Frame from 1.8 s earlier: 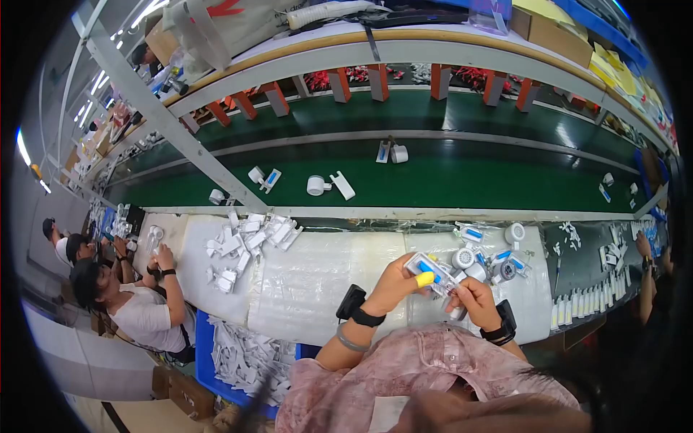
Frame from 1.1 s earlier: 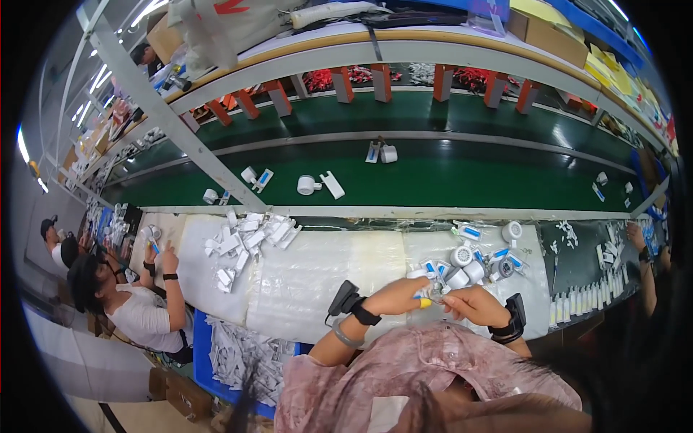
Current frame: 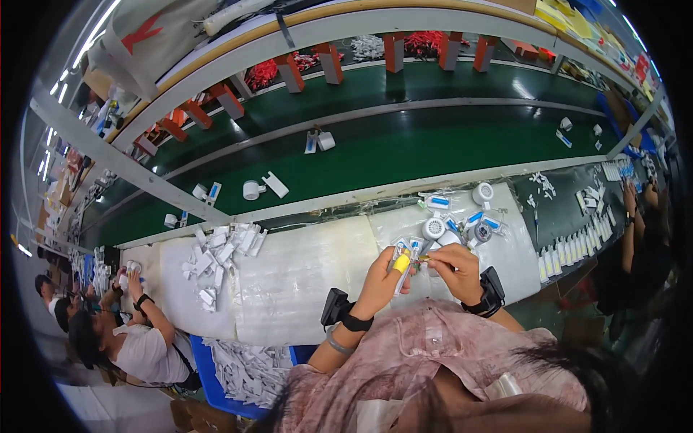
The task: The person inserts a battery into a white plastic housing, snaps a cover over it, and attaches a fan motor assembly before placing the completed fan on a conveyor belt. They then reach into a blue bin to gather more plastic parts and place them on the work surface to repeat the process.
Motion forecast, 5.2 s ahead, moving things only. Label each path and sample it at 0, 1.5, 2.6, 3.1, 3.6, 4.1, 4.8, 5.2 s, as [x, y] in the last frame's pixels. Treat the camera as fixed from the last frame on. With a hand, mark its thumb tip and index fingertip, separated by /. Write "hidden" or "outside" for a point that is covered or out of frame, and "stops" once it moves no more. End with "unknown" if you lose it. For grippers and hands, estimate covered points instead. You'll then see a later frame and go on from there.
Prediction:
white fan assembly with blue battery: [405, 263] [428, 242] [422, 240] [422, 238] [424, 235] [426, 236] [359, 181] [344, 137]
left hand: [403, 264]/[409, 252] [418, 278]/[426, 255] [427, 272]/[428, 251] [425, 267]/[430, 258] [425, 269]/[429, 260] [428, 271]/[433, 261] [349, 199]/[353, 196] [407, 277]/[401, 252]
right hand: [435, 264]/[431, 256] [435, 273]/[436, 268] [436, 271]/[439, 263] [437, 270]/[439, 265] [434, 270]/[436, 261] [437, 272]/[440, 267] [438, 257]/[440, 250] [423, 265]/[426, 265]

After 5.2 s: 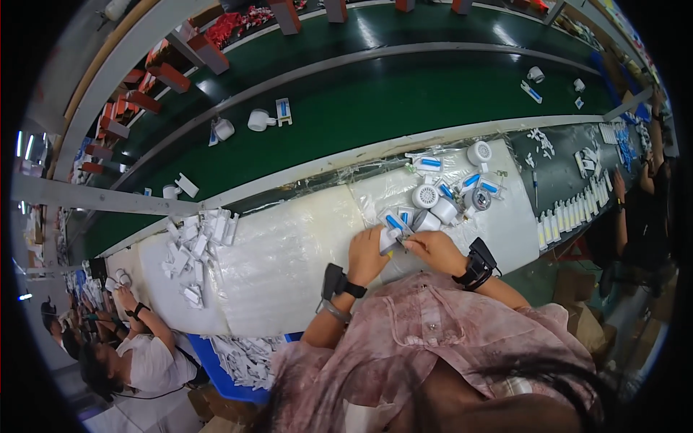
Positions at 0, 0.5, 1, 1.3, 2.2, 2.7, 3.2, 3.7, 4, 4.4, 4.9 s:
white fan assembly with blue battery: [392, 224] [416, 259] [417, 279] [407, 283] [394, 272] [415, 273] [422, 283] [424, 274] [422, 277] [420, 276] [408, 282]
left hand: [390, 254]/[381, 227] [412, 275]/[405, 244] [398, 280]/[405, 265] [395, 274]/[401, 260] [388, 255]/[386, 242] [398, 241]/[407, 230] [407, 270]/[419, 245] [408, 272]/[419, 250] [408, 275]/[416, 249] [411, 269]/[414, 245] [392, 247]/[407, 243]
right hand: [409, 244]/[411, 243] [414, 225]/[404, 237] [414, 272]/[422, 282] [412, 253]/[419, 267] [408, 278]/[414, 276] [430, 255]/[433, 251] [428, 267]/[430, 265] [428, 266]/[430, 263] [426, 267]/[429, 263] [425, 268]/[428, 262] [426, 258]/[425, 252]

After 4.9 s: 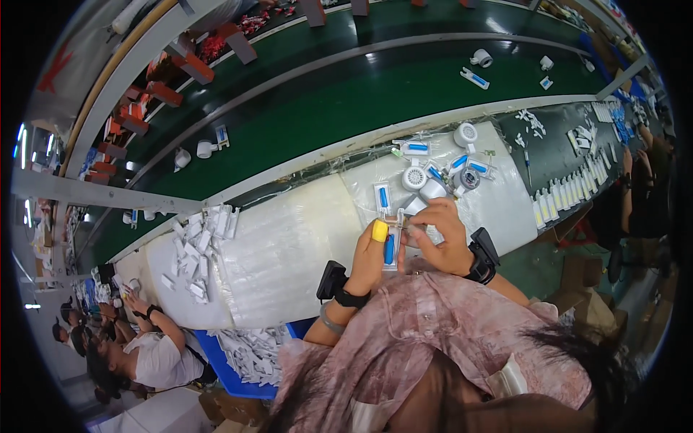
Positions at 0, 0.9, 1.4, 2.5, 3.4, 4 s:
white fan assembly with blue battery: [390, 247] [252, 162] stops
white fan assembly with blue battery: [382, 197] [381, 210] [393, 231] [386, 227] [396, 233] [395, 239]
left hand: [383, 224]/[398, 221] [383, 221]/[390, 213] [387, 248]/[383, 231] [385, 226]/[390, 209] [396, 246]/[405, 224] [398, 245]/[402, 226]
right hand: [415, 232]/[413, 226] [415, 222]/[411, 214] [407, 235]/[396, 221] [412, 234]/[412, 228] stops

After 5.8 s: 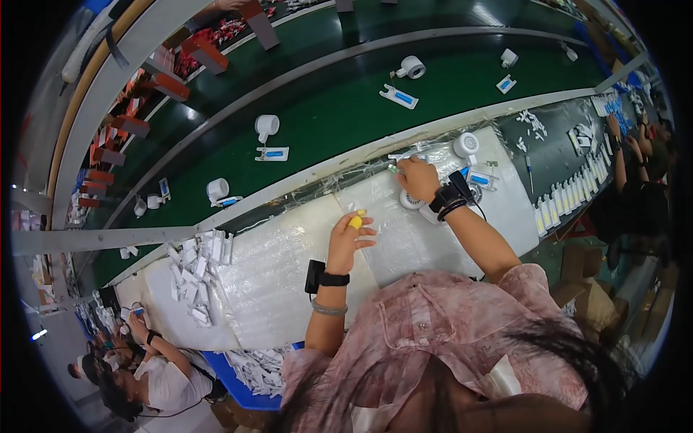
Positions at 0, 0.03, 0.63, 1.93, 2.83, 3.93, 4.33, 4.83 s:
white fan assembly with blue battery: [409, 160] [409, 160] [403, 235] [379, 267] [390, 269] [389, 264] [393, 259] [399, 261]
left hand: [353, 218]/[360, 211] [356, 221]/[364, 214] [397, 246]/[390, 212] [383, 268]/[386, 242] [391, 275]/[395, 250] [389, 266]/[390, 249] [393, 262]/[394, 252] [397, 264]/[399, 256]
right hand: [399, 176]/[402, 171] [397, 175]/[401, 171] [411, 238]/[414, 240] [409, 263]/[407, 257] [406, 270]/[406, 267] [405, 267]/[404, 263] [407, 265]/[405, 261] [411, 266]/[410, 263]

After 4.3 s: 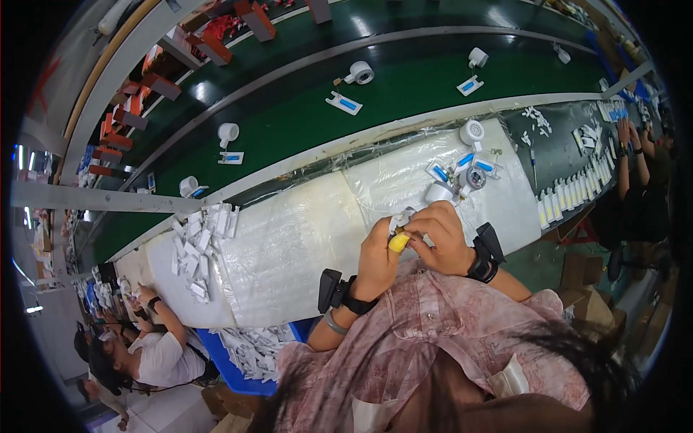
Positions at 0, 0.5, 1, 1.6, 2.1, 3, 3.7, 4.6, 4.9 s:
white fan assembly with blue battery: [400, 224] [405, 225] [406, 229] [306, 181] [207, 139] stops
white fan assembly with blue battery: [344, 103] [344, 103] [344, 103] [344, 103] [308, 103] [316, 116] [374, 243] [392, 245] [397, 232]
left hand: [398, 232]/[400, 224] [402, 235]/[405, 228] [403, 238]/[409, 232] [299, 174]/[305, 169] [321, 117]/[304, 123] [333, 134]/[325, 128] [377, 237]/[384, 223] [391, 225]/[396, 205] [399, 235]/[403, 213]
right hand: [412, 235]/[411, 227] [416, 236]/[416, 231] [414, 239]/[417, 236] [408, 228]/[406, 220] [403, 225]/[402, 220] [407, 223]/[403, 214] [411, 237]/[403, 220] [418, 225]/[417, 220] [419, 230]/[418, 224]

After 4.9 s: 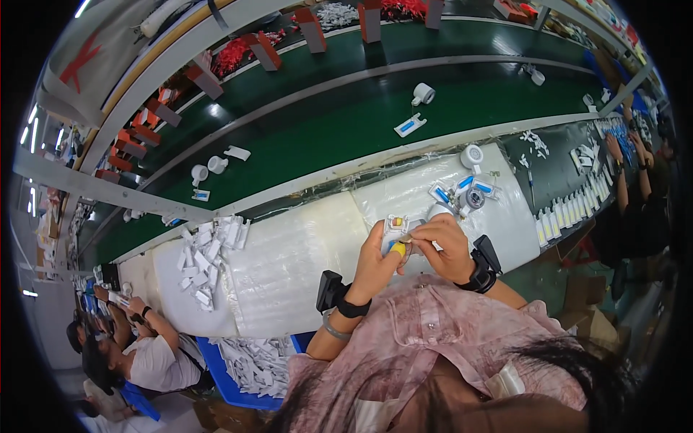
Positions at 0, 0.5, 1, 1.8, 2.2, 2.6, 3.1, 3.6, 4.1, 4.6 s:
white fan assembly with blue battery: [395, 235] [401, 238] [401, 239] [388, 233] [330, 204] [282, 180] stops
white fan assembly with blue battery: [409, 126] [409, 126] [409, 126] [409, 126] [409, 126] [369, 110] [388, 145] [379, 243] [386, 234] [388, 247]
left hand: [398, 247]/[402, 226] [405, 256]/[403, 232] [406, 251]/[408, 230] [385, 229]/[392, 228] [330, 165]/[321, 149] [374, 140]/[367, 127] [391, 185]/[389, 177] [384, 247]/[392, 250] [385, 247]/[382, 230] [391, 244]/[394, 226]
right hand: [417, 241]/[416, 235] [420, 244]/[418, 238] [417, 244]/[417, 236] [407, 236]/[406, 228] [408, 225]/[404, 215] [414, 212]/[411, 206] [417, 215]/[415, 207] [413, 257]/[398, 240] [408, 261]/[409, 259] [417, 244]/[420, 239]

